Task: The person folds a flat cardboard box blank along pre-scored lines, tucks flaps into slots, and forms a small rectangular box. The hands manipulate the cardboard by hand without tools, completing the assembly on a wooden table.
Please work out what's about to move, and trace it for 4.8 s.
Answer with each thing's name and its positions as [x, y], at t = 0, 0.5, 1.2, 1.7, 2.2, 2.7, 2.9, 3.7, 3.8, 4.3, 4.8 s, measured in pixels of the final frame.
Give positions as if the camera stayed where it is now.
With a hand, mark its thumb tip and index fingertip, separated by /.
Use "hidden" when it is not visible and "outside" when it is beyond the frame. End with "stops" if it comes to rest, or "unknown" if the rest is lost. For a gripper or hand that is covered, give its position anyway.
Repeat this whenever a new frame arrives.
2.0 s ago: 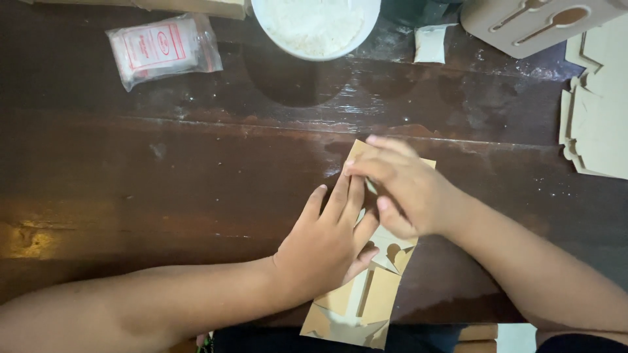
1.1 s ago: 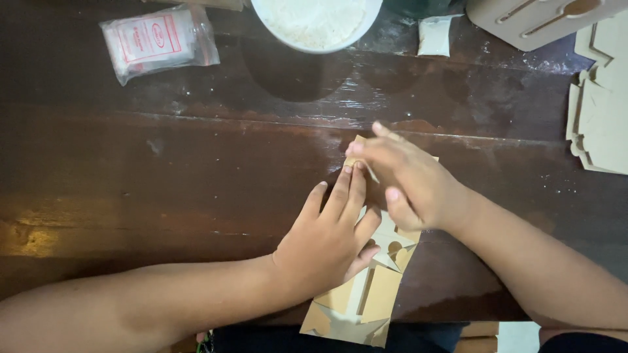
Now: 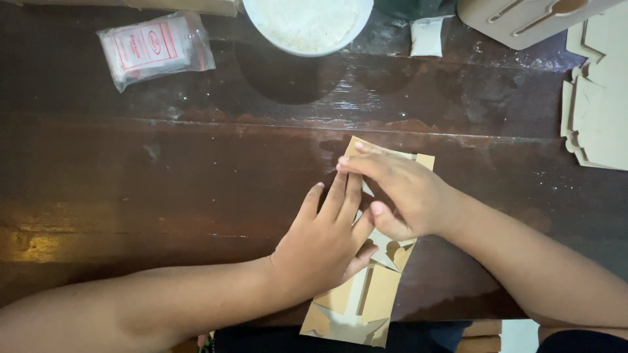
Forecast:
right hand: [370, 201]/[344, 164] [372, 197]/[347, 156] [378, 181]/[359, 138] [380, 177]/[356, 140] [383, 187]/[355, 149] [379, 188]/[351, 149] [384, 173]/[358, 137] [373, 193]/[347, 159] [377, 179]/[359, 137] [374, 189]/[351, 145] [375, 192]/[346, 158]

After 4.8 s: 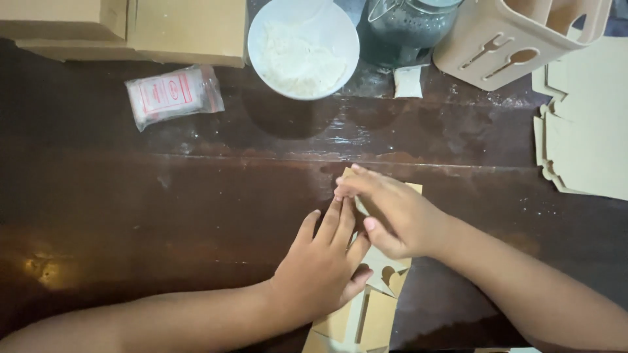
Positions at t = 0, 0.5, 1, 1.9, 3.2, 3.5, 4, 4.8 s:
brown cardboard box blank: [364, 270] [367, 273] [368, 270] [316, 214] [298, 206] [299, 208] [286, 204] [272, 193]
left hand: [369, 270]/[367, 224] [370, 272]/[356, 234] [372, 271]/[367, 226] [365, 290]/[351, 257] [358, 243]/[351, 222] [366, 224]/[375, 229] [356, 232]/[353, 253] [344, 244]/[350, 178]
right hand: [365, 218]/[339, 188] [367, 193]/[348, 159] [380, 182]/[358, 150] [388, 166]/[393, 166] [365, 187]/[368, 177] [367, 185]/[361, 169] [375, 187]/[361, 169] [364, 189]/[361, 182]

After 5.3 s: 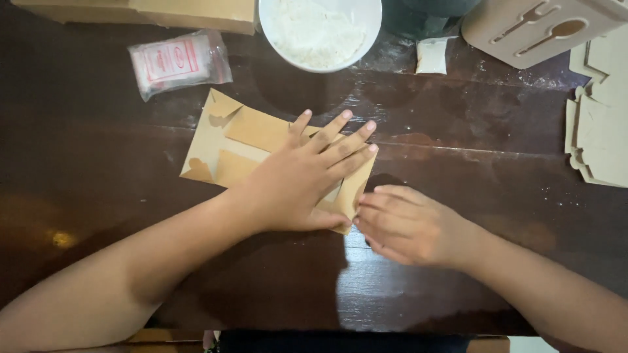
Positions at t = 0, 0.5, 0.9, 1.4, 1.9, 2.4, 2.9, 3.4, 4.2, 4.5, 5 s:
left hand: [352, 227]/[374, 149] [351, 229]/[371, 145] [353, 231]/[369, 144] [350, 234]/[368, 144] [348, 234]/[365, 142] [347, 229]/[366, 141] [349, 230]/[368, 140] [351, 238]/[367, 141] [350, 241]/[368, 140] [351, 235]/[367, 140] [350, 234]/[368, 141]
right hand: [364, 241]/[354, 224] [368, 212]/[362, 195] [361, 235]/[352, 215] [362, 255]/[343, 228] [360, 281]/[337, 234] [367, 282]/[340, 239] [372, 276]/[345, 236] [381, 254]/[356, 206] [377, 219]/[358, 181] [375, 258]/[353, 221] [371, 264]/[348, 229]

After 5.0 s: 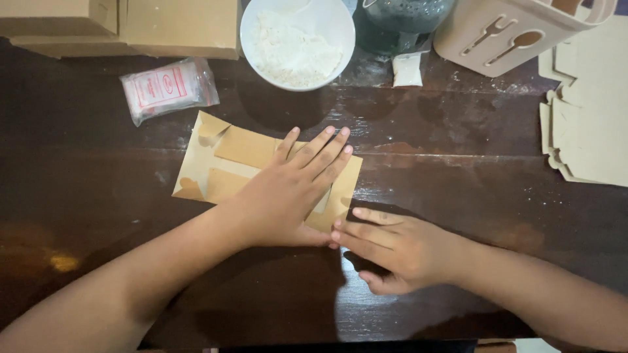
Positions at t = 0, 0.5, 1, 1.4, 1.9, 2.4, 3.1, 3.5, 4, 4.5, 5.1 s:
brown cardboard box blank: [269, 176] [269, 176] [269, 177] [270, 176] [269, 176] [269, 175] [266, 188] [298, 196] [311, 209] [307, 210] [302, 188]
left hand: [340, 242]/[351, 151] [340, 247]/[350, 151] [340, 248]/[350, 151] [339, 245]/[351, 151] [338, 248]/[347, 154] [334, 254]/[344, 155] [337, 234]/[335, 161] [345, 144]/[337, 123] [296, 163]/[303, 163] [273, 181]/[289, 189] [314, 255]/[337, 165]
right hand: [361, 271]/[336, 237] [358, 259]/[335, 227] [365, 238]/[342, 210] [358, 266]/[337, 230] [370, 249]/[348, 215] [367, 246]/[347, 207] [357, 188]/[359, 153] [350, 202]/[362, 199] [356, 217]/[348, 187] [341, 241]/[333, 222] [337, 252]/[334, 242]

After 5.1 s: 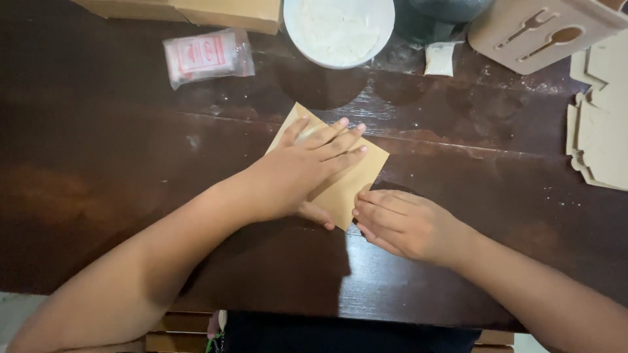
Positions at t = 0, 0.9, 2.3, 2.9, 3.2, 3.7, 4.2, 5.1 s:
left hand: [333, 233]/[363, 149] [334, 233]/[360, 154] [331, 238]/[363, 155] [333, 238]/[364, 154] [332, 237]/[360, 151] [332, 240]/[360, 149] [335, 240]/[352, 135] [334, 240]/[353, 137]
right hand: [358, 229]/[356, 218] [359, 233]/[355, 220] [367, 215]/[363, 207] [366, 228]/[362, 218] [357, 233]/[353, 222] [365, 222]/[361, 210] [376, 199]/[373, 188] [353, 232]/[353, 223]

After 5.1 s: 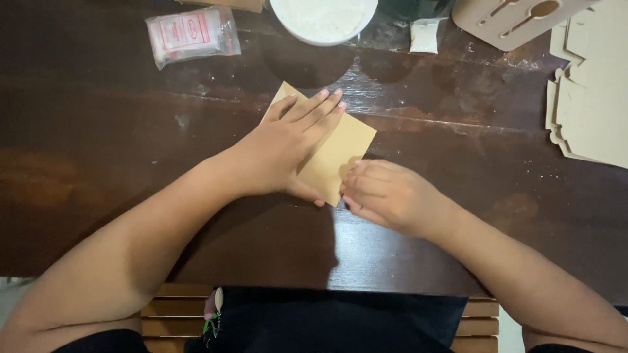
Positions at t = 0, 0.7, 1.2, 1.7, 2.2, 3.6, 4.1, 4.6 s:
brown cardboard box blank: [318, 143] [318, 144] [321, 143] [319, 144] [320, 143] [336, 141] [351, 143] [353, 138]
left hand: [324, 212]/[341, 106] [325, 212]/[344, 107] [326, 211]/[344, 106] [324, 213]/[344, 109] [323, 212]/[344, 106] [260, 112]/[269, 84] [275, 137]/[283, 120] [323, 178]/[325, 179]
right hand: [342, 202]/[342, 193] [344, 198]/[346, 190] [343, 204]/[341, 199] [366, 162]/[367, 154] [361, 168]/[364, 161] [407, 133]/[403, 132] [312, 208]/[315, 159] [336, 178]/[332, 173]

